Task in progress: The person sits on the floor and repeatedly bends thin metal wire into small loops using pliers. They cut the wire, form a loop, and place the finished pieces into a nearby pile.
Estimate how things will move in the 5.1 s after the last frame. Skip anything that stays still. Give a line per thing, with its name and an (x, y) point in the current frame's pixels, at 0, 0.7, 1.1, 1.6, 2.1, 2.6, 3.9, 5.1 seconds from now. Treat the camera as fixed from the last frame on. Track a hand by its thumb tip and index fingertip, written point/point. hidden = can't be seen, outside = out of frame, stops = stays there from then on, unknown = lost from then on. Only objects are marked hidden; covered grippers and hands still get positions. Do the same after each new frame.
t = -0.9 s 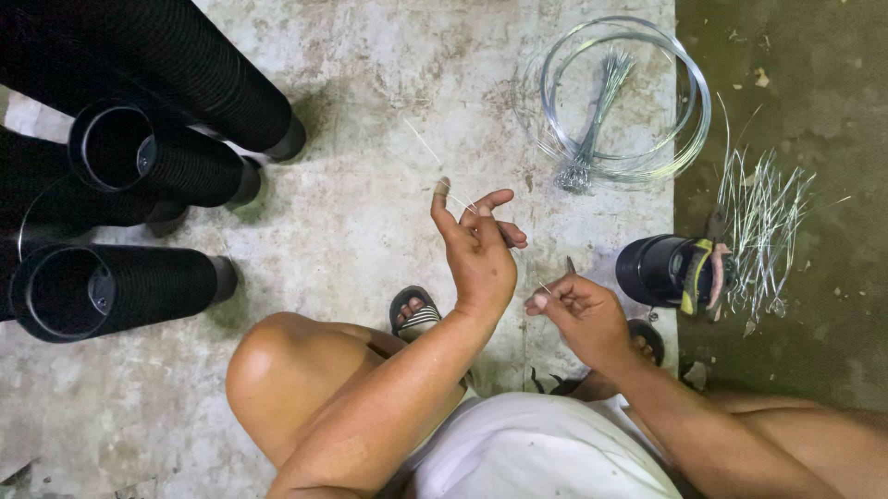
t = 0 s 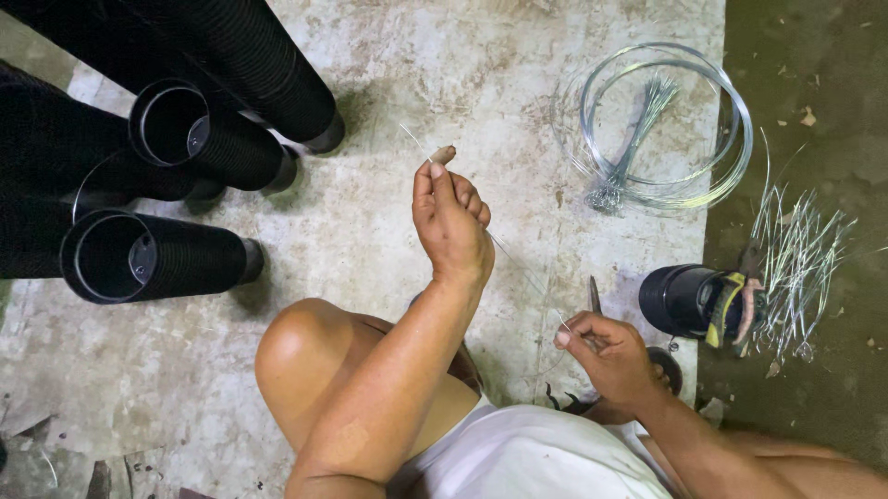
thin metal wire strand: (488, 233) (507, 256) (514, 257) (514, 257) (498, 240) (496, 234) (614, 309) (617, 323)
left hand: (437, 166)/(452, 154) (469, 179)/(484, 169) (475, 181)/(490, 171) (472, 176)/(488, 168) (459, 169)/(477, 158) (453, 165)/(468, 156) (600, 312)/(608, 306) (614, 326)/(617, 322)
right hand: (561, 341)/(567, 347) (556, 360)/(556, 366) (558, 358)/(557, 363) (558, 353)/(559, 354) (575, 317)/(558, 318) (580, 311)/(576, 316) (625, 315)/(619, 323) (625, 327)/(626, 339)

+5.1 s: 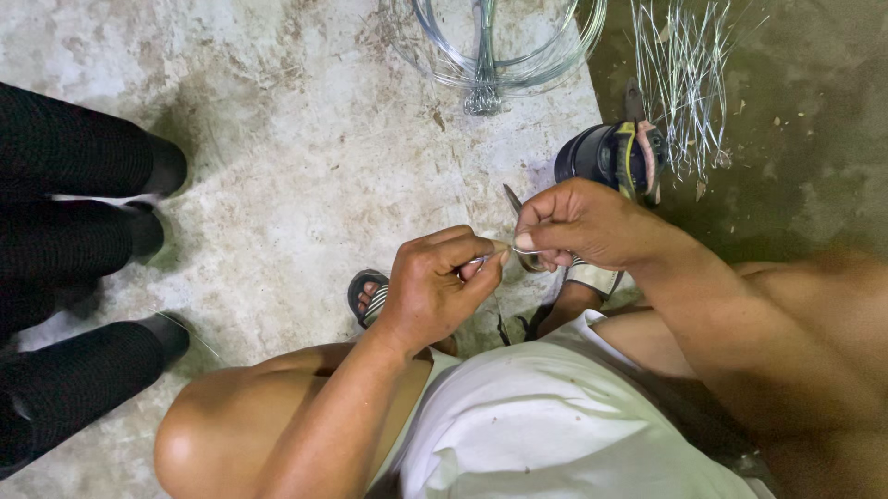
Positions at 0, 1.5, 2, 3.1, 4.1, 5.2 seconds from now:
thin metal wire strand: (508, 248) (501, 247) (477, 241) (497, 247) (498, 254) (485, 236)
left hand: (496, 260)/(499, 254) (491, 255)/(491, 248) (472, 235)/(473, 228) (486, 255)/(488, 246) (492, 264)/(493, 264) (478, 243)/(476, 246)
right hand: (523, 244)/(531, 255) (508, 217)/(501, 215) (497, 263)/(492, 258) (515, 235)/(512, 235) (501, 232)/(495, 236) (489, 243)/(482, 252)

